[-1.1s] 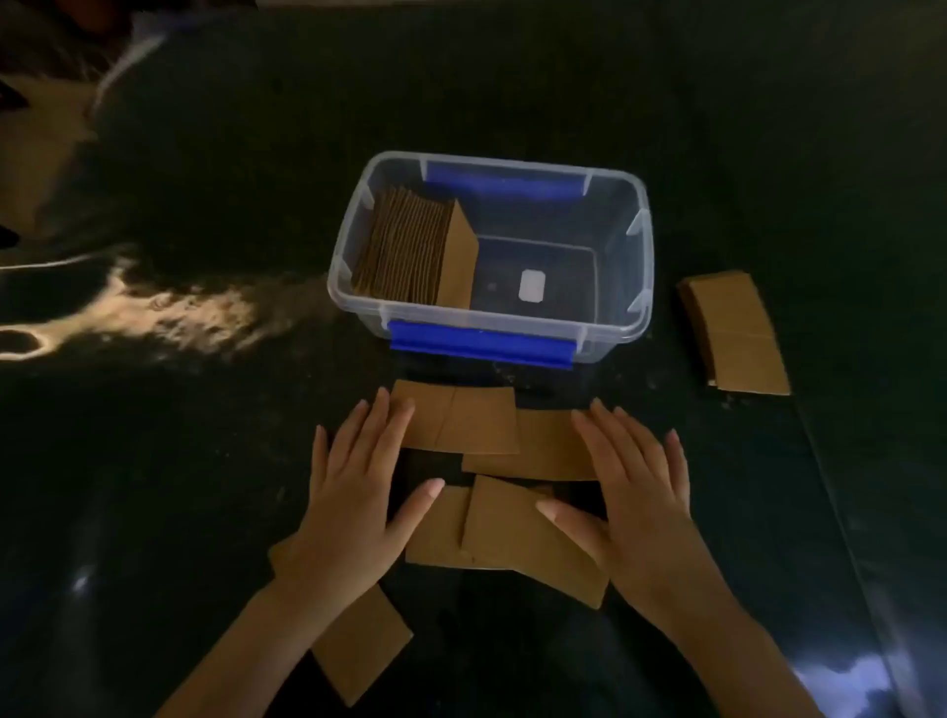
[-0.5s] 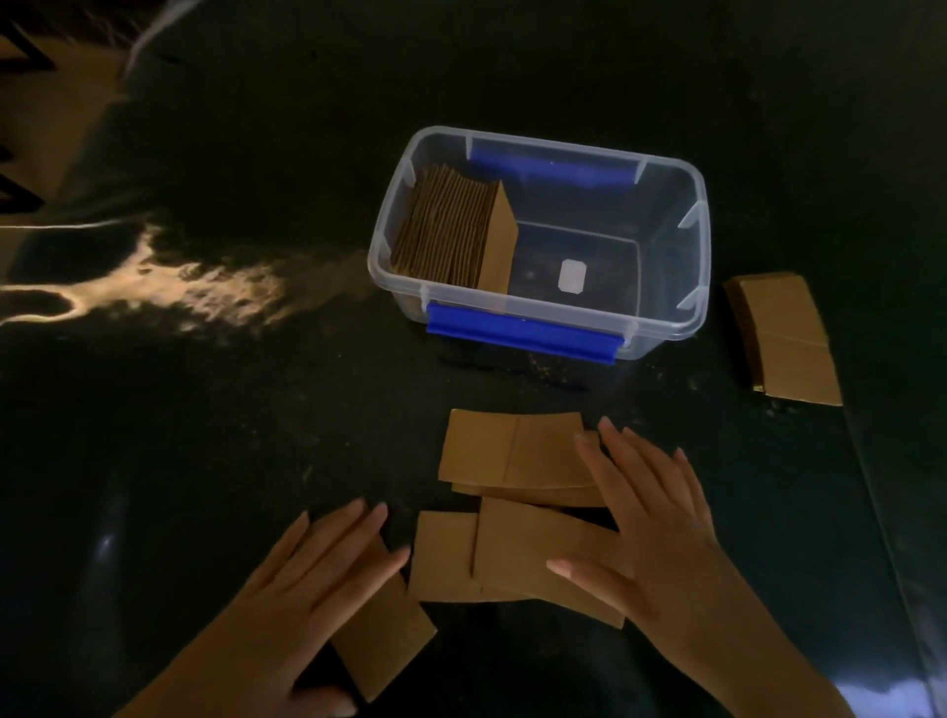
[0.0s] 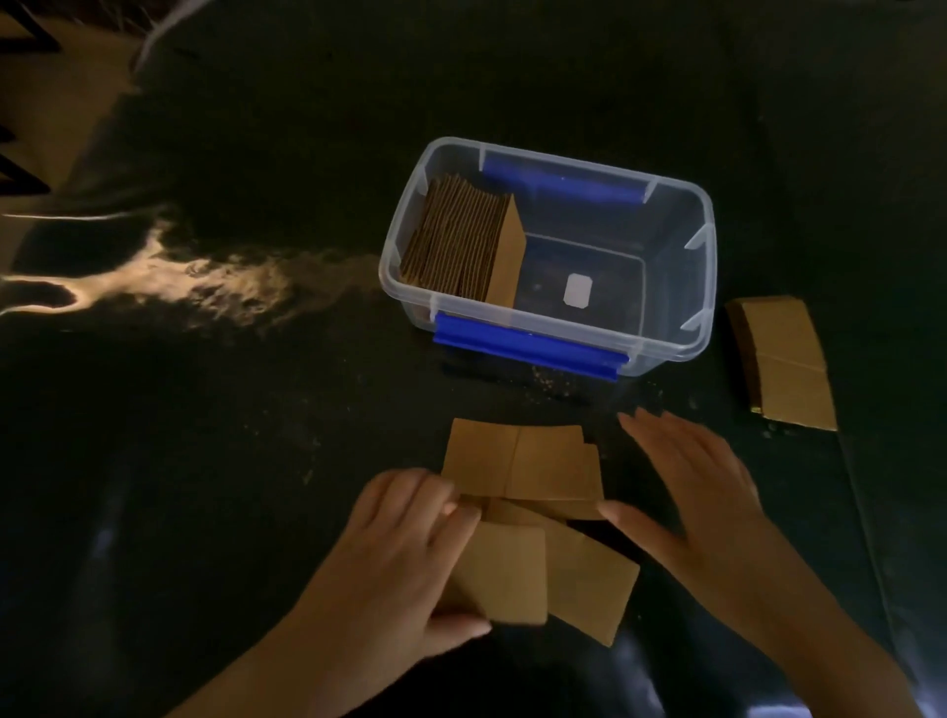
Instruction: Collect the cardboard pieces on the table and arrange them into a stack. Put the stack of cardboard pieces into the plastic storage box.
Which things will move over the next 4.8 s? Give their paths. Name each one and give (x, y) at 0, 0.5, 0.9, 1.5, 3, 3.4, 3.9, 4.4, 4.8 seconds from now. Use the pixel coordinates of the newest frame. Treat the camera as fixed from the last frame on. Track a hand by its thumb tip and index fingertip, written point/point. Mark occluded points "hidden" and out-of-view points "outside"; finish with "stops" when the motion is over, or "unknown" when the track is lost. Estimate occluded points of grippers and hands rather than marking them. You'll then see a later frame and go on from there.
stack of cardboard pieces: (783, 361) (783, 361) (783, 361) (783, 361) (787, 416) (782, 442) (515, 454) (477, 456) (483, 459)
brown cardboard piece: (488, 571) (530, 531) (528, 530) (538, 583) (813, 333) hidden hidden hidden hidden
brown cardboard piece: (513, 460) (533, 454) (523, 464) hidden hidden hidden hidden hidden hidden
left hand: (494, 647)/(482, 525) (513, 610)/(547, 441) (514, 626)/(521, 463) (481, 651)/(526, 529) (775, 351)/(755, 290) (685, 494)/(809, 383) (486, 512)/(522, 381) (476, 499)/(405, 367) (464, 506)/(450, 402)
right hand: (597, 511)/(616, 407) (531, 621)/(542, 430) (540, 613)/(518, 438) (558, 602)/(537, 528) (796, 379)/(778, 396) (732, 498)/(778, 359) (521, 493)/(550, 390) (511, 497)/(542, 403) (516, 498)/(548, 404)

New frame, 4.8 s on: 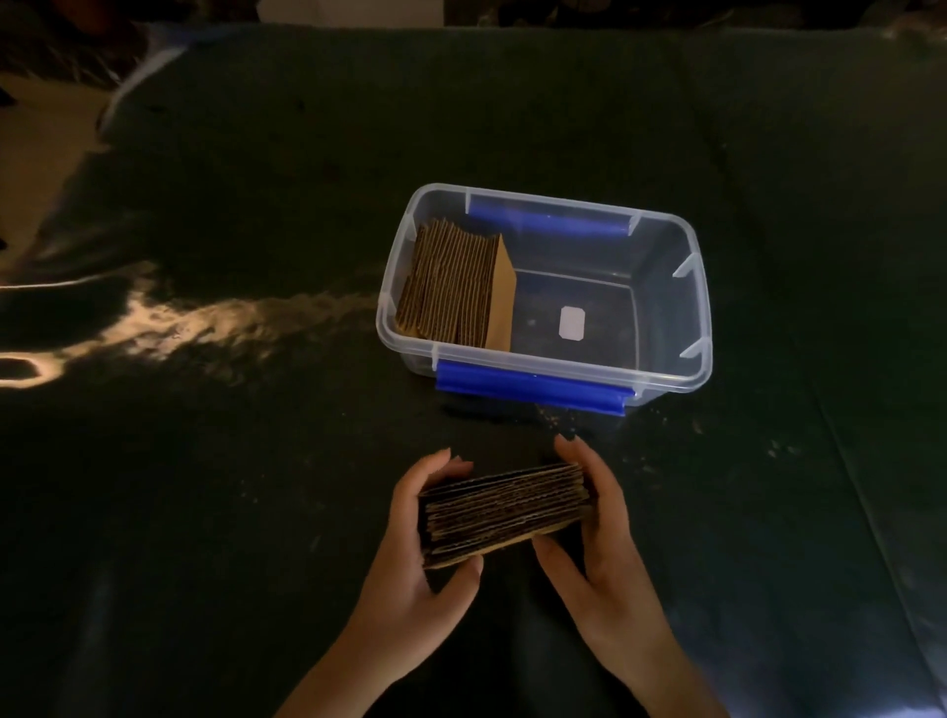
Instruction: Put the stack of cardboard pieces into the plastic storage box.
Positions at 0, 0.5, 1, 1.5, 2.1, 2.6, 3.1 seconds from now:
stack of cardboard pieces: (503, 514) (505, 526) (509, 521) (506, 501) (662, 262) (637, 303) (657, 319)
left hand: (484, 562)/(465, 457) (480, 586)/(446, 470) (475, 577)/(463, 476) (471, 552)/(465, 488) (681, 312)/(644, 275) (680, 346)/(610, 301) (679, 355)/(619, 311)
right hand: (536, 546)/(561, 447) (576, 540)/(560, 468) (576, 540)/(563, 473) (570, 517)/(562, 469) (665, 257)/(651, 230) (624, 277)/(608, 262) (677, 257)/(619, 227)

